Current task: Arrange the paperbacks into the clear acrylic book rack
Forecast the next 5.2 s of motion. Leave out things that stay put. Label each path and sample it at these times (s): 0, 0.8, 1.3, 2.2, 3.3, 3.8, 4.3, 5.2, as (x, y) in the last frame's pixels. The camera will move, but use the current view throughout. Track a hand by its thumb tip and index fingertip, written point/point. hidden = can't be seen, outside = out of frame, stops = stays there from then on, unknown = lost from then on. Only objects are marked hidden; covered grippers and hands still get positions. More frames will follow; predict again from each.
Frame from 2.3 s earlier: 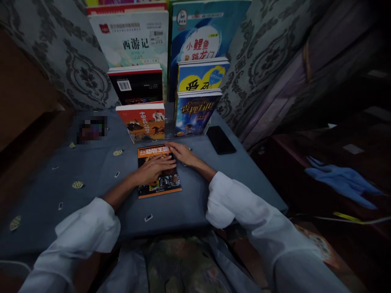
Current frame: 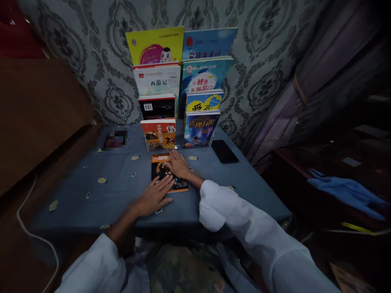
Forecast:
orange and black paperback with lion cover: (169, 173) (163, 173) (159, 169) (158, 168) (167, 165) (165, 166) (163, 168) (159, 130)
left hand: (172, 199)/(175, 182) (167, 188)/(167, 174) (172, 177)/(169, 168) (165, 172)/(163, 171) (168, 183)/(170, 176) (158, 163)/(154, 154) (152, 151)/(156, 155) (150, 132)/(144, 117)
right hand: (165, 162)/(169, 153) (174, 202)/(166, 190) (174, 192)/(166, 192) (183, 169)/(179, 163) (176, 163)/(172, 158) (170, 174)/(169, 162) (171, 172)/(172, 157) (174, 131)/(171, 122)

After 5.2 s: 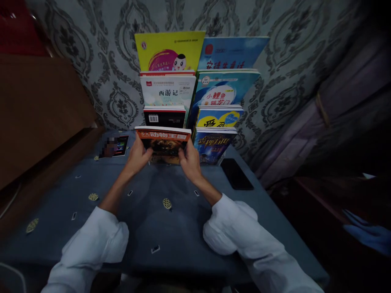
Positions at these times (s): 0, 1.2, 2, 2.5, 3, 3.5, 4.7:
orange and black paperback with lion cover: (163, 146) (161, 170) (164, 147) stops
left hand: (152, 147)/(147, 129) (145, 160)/(152, 165) (141, 136)/(151, 143) (143, 134)/(154, 140) (148, 136)/(149, 147) (148, 139)/(147, 137) (147, 139)/(150, 144)
right hand: (180, 149)/(177, 137) (178, 156)/(177, 170) (187, 141)/(177, 144) (183, 138)/(179, 145) (183, 139)/(176, 142) (180, 148)/(180, 137) (178, 150)/(180, 134)

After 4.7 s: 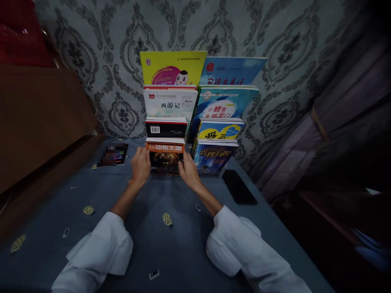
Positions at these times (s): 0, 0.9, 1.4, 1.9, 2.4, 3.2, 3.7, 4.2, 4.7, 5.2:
black paperback with colorful thumbnails and barcode: (114, 155) (114, 155) (114, 155) (114, 156) (112, 158) (113, 190) (122, 207) (152, 212) (173, 212) (174, 212)
left hand: (148, 150)/(150, 154) (148, 153)/(149, 149) (132, 161)/(132, 159) (124, 164)/(121, 162) (117, 163)/(119, 163) (115, 173)/(115, 167) (128, 185)/(129, 176) (159, 192)/(160, 180) (168, 186)/(168, 178) (135, 185)/(134, 179)
right hand: (179, 161)/(180, 145) (182, 159)/(180, 145) (176, 164)/(167, 150) (144, 210)/(142, 199) (144, 209)/(141, 201) (145, 208)/(142, 200) (161, 202)/(158, 193) (190, 193)/(188, 183) (195, 192)/(190, 184) (195, 191)/(191, 183)

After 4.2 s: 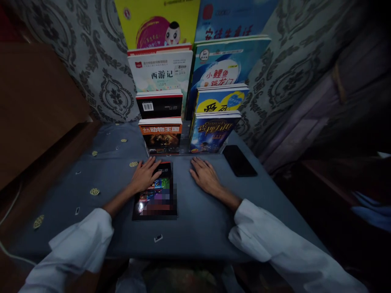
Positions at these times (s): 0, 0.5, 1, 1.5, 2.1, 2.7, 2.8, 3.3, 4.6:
black paperback with colorful thumbnails and barcode: (155, 190) (175, 189) (176, 188) (176, 188) (176, 188) (176, 188) (176, 188) (176, 188) (172, 179)
left hand: (160, 171)/(160, 161) (168, 166)/(168, 158) (137, 167)/(135, 161) (160, 171)/(165, 169) (166, 171)/(172, 167) (176, 172)/(185, 165) (176, 172)/(186, 165) (177, 172)/(185, 165) (177, 165)/(181, 158)
right hand: (190, 170)/(189, 161) (195, 169)/(191, 162) (195, 168)/(192, 161) (188, 172)/(181, 169) (189, 173)/(181, 170) (188, 173)/(181, 169) (188, 174)/(180, 169) (187, 173)/(183, 167) (188, 163)/(181, 155)

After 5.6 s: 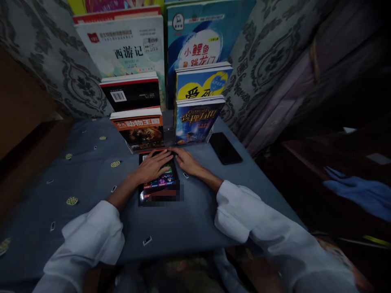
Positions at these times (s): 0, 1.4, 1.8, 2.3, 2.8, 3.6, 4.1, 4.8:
left hand: (170, 168)/(173, 157) (172, 204)/(187, 199) (156, 174)/(162, 164) (140, 154)/(146, 149) (138, 154)/(146, 150) (139, 156)/(148, 152) (145, 162)/(150, 155) (153, 165)/(155, 156)
right hand: (176, 157)/(166, 149) (172, 158)/(165, 150) (170, 159)/(165, 152) (151, 165)/(147, 159) (141, 178)/(136, 171) (142, 214)/(133, 202) (168, 209)/(160, 191) (176, 205)/(168, 190)

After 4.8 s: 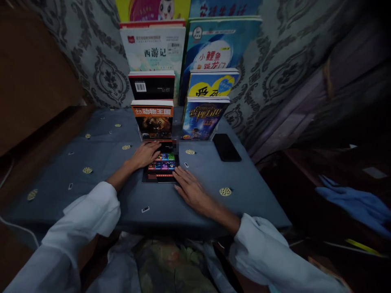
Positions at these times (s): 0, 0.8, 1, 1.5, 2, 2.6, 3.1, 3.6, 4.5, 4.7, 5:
left hand: (160, 152)/(162, 145) (174, 156)/(178, 148) (176, 171)/(180, 161) (177, 194)/(182, 176) (171, 187)/(175, 172) (157, 171)/(153, 157) (150, 165)/(151, 157) (151, 167)/(153, 158) (153, 160)/(154, 151) (155, 152)/(156, 144) (155, 150)/(157, 143)
right hand: (175, 186)/(169, 173) (177, 182)/(170, 173) (178, 180)/(176, 167) (177, 180)/(175, 167) (177, 180)/(174, 170) (177, 180)/(174, 170) (177, 180)/(173, 170) (155, 158)/(150, 152) (173, 150)/(170, 143) stops

